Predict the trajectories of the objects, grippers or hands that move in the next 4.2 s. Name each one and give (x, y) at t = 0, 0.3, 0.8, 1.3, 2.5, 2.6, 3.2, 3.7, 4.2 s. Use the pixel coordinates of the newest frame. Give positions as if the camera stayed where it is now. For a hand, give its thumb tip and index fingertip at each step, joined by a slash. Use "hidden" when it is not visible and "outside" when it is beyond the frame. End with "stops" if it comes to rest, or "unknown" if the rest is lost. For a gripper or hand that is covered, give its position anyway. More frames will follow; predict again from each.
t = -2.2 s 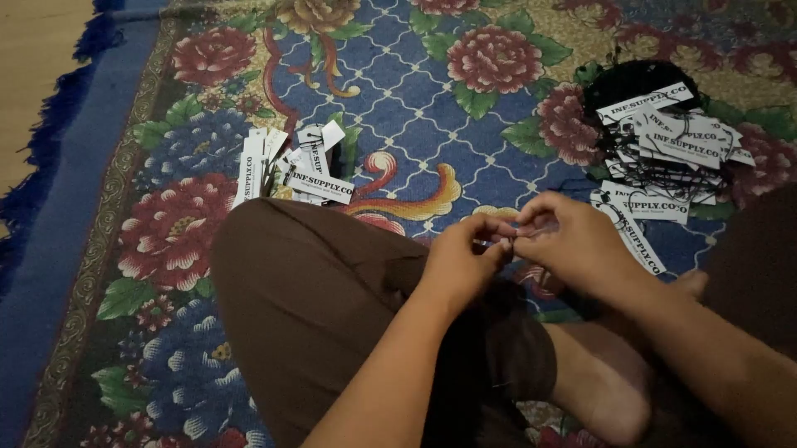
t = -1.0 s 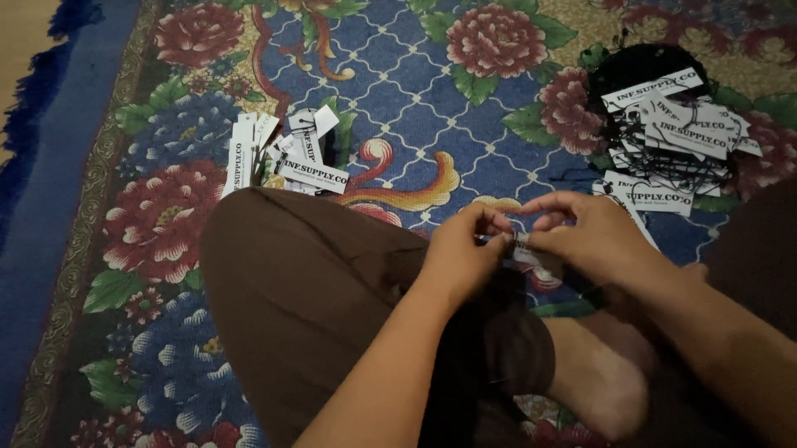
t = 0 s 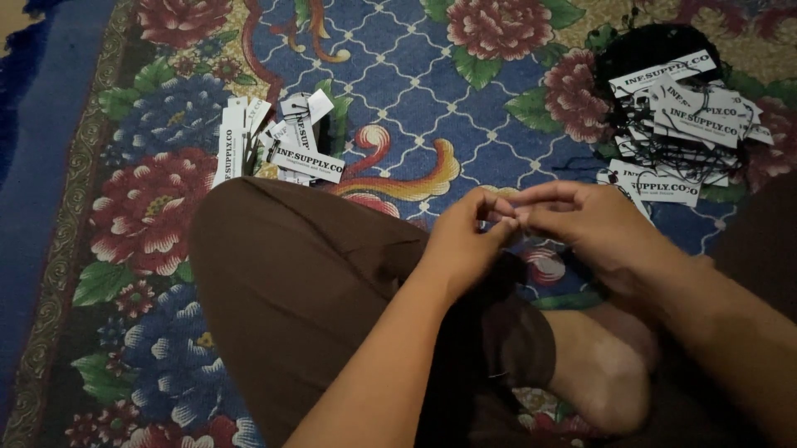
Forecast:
white INF.SUPPLY.CO tag with black string: (529, 234) (536, 242) (551, 248) (559, 264) (547, 255) (543, 251) (533, 249) stops
left hand: (510, 228)/(510, 219) (510, 227)/(510, 217) (507, 226)/(506, 212) (513, 232)/(516, 216) (508, 221)/(505, 213) (509, 215)/(502, 211) (507, 224)/(507, 222) (511, 229)/(509, 229) (510, 220)/(496, 228)
right hand: (526, 221)/(514, 205) (536, 234)/(519, 206) (531, 227)/(519, 199) (537, 223)/(525, 182) (530, 210)/(517, 213) (528, 216)/(523, 210) (522, 215)/(521, 210) stops

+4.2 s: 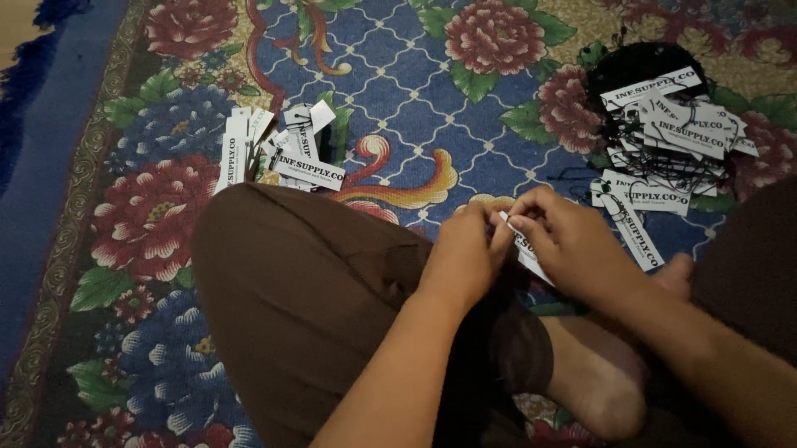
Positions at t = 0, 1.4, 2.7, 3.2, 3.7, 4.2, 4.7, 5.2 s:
white INF.SUPPLY.CO tag with black string: (529, 254) (538, 265) (528, 230) (530, 213) (484, 156) (303, 153) (312, 153) (312, 153)
white INF.SUPPLY.CO tag with black string: (633, 233) (633, 233) (633, 233) (633, 233) (633, 233) (633, 233) (602, 206) (578, 209)
left hand: (508, 225)/(493, 233) (501, 228)/(489, 244) (497, 211)/(490, 209) (477, 191)/(475, 187) (428, 160)/(429, 158) (254, 153)/(261, 144) (307, 137)/(296, 118) (369, 151)/(365, 137)
right hand: (516, 224)/(516, 218) (513, 235)/(515, 211) (511, 241)/(502, 222) (524, 224)/(522, 194) (527, 207)/(536, 174) (528, 225)/(534, 187) (599, 224)/(612, 208) (588, 186)/(586, 173)

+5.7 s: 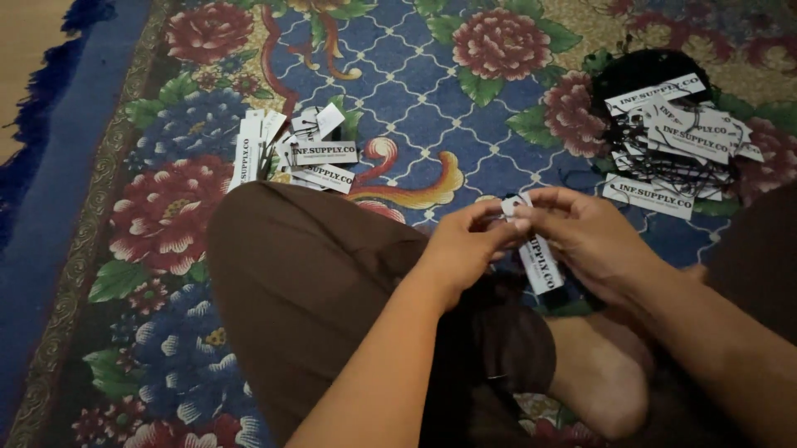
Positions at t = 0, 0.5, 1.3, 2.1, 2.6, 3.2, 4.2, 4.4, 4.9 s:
white INF.SUPPLY.CO tag with black string: (534, 246) (494, 263) (474, 238) (484, 242) (501, 251) (534, 217) (541, 250) (532, 246) (504, 190)
white INF.SUPPLY.CO tag with black string: hidden hidden (519, 248) (615, 199) stops
left hand: (526, 227)/(517, 210) (508, 224)/(509, 236) (483, 187)/(477, 182) (479, 206)/(472, 183) (479, 195)/(481, 193) (483, 206)/(501, 214) (498, 219)/(492, 214) (503, 234)/(503, 232) (486, 222)/(468, 206)
right hand: (523, 212)/(525, 199) (509, 264)/(490, 210) (513, 257)/(505, 235) (499, 219)/(499, 209) (498, 232)/(496, 222) (542, 192)/(525, 185) (521, 234)/(502, 213) (522, 239)/(506, 210) (515, 200)/(507, 189)

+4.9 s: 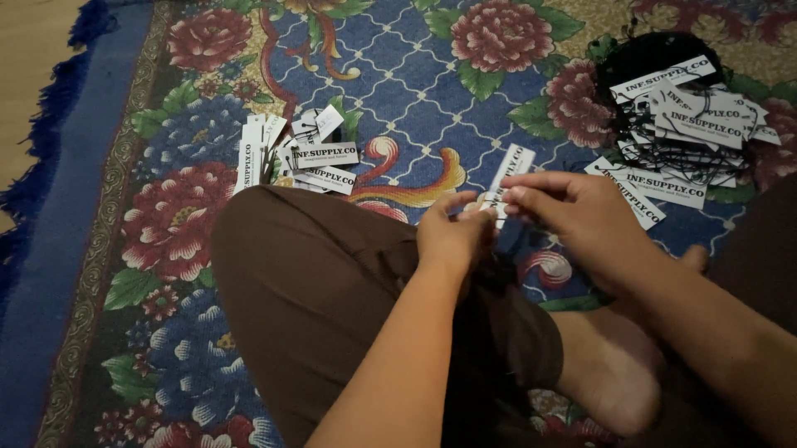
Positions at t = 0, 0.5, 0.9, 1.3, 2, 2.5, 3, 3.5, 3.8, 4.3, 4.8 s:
white INF.SUPPLY.CO tag with black string: (507, 183) (502, 154) (512, 164) (591, 254) (523, 243) (501, 159) (503, 168) (581, 254) (574, 280) (517, 249) (514, 242)
left hand: (492, 216)/(474, 201) (481, 186)/(475, 189) (484, 199)/(480, 197) (532, 269)/(541, 265) (507, 237)/(509, 235) (482, 194)/(478, 191) (482, 199)/(478, 196) (526, 255)/(521, 250) (528, 271)/(520, 273) (509, 244)/(510, 240) (502, 249)/(503, 239)
right hand: (520, 193)/(511, 182) (521, 220)/(523, 202) (538, 210)/(542, 196) (558, 225)/(541, 207) (534, 232)/(517, 198) (526, 219)/(527, 195) (526, 226)/(520, 209) (543, 235)/(516, 206) (543, 262)/(513, 221) (519, 247)/(517, 227) (510, 254)/(519, 235)

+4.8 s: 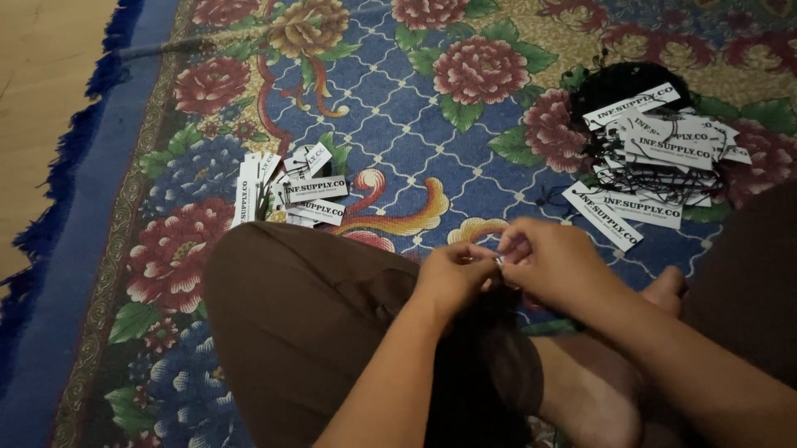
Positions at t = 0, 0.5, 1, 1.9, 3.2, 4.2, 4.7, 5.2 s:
white INF.SUPPLY.CO tag with black string: (503, 265) (508, 272) (505, 261) (538, 275) (518, 286) (520, 290) (515, 232) (504, 237)
left hand: (492, 272)/(493, 261) (504, 275)/(503, 269) (497, 264)/(497, 256) (506, 256)/(501, 245) (486, 245)/(483, 250) (487, 244)/(483, 256) (465, 237)/(474, 251) (504, 261)/(489, 251)
right hand: (500, 276)/(507, 257) (513, 269)/(519, 270) (509, 263)/(508, 252) (514, 246)/(516, 232) (507, 249)/(508, 242) (498, 250)/(499, 244) (504, 250)/(517, 217) (526, 235)/(522, 214)

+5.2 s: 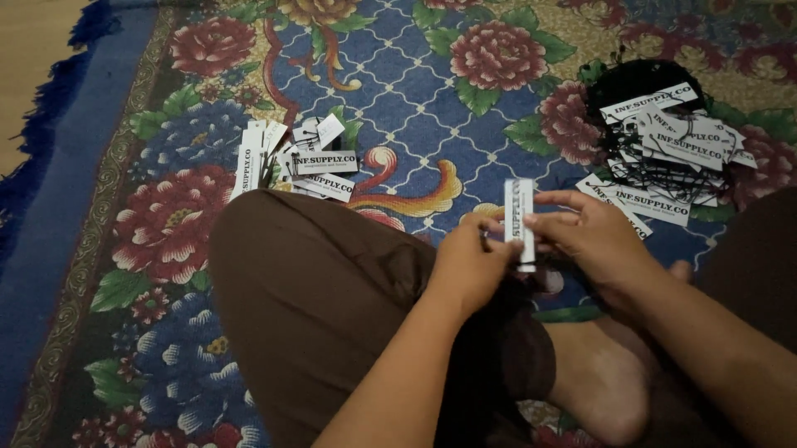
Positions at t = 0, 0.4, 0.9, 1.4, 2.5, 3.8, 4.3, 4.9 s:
white INF.SUPPLY.CO tag with black string: (519, 224) (431, 145) (315, 147) (319, 167) stops
white INF.SUPPLY.CO tag with black string: (614, 207) (606, 208) (600, 217) (567, 201) (504, 265) (508, 211) (474, 206) (538, 228)
left hand: (512, 249)/(497, 239) (421, 178)/(419, 168) (314, 145)/(290, 160) (401, 165)/(400, 157) (512, 229)/(513, 216) (474, 195)/(478, 182) (464, 186)/(453, 194) (506, 215)/(491, 219)
right hand: (536, 225)/(531, 204) (605, 222)/(616, 207) (599, 237)/(613, 217) (581, 210)/(579, 197) (540, 191)/(527, 186) (572, 208)/(561, 212) (480, 257)/(477, 250) (567, 180)/(558, 177)

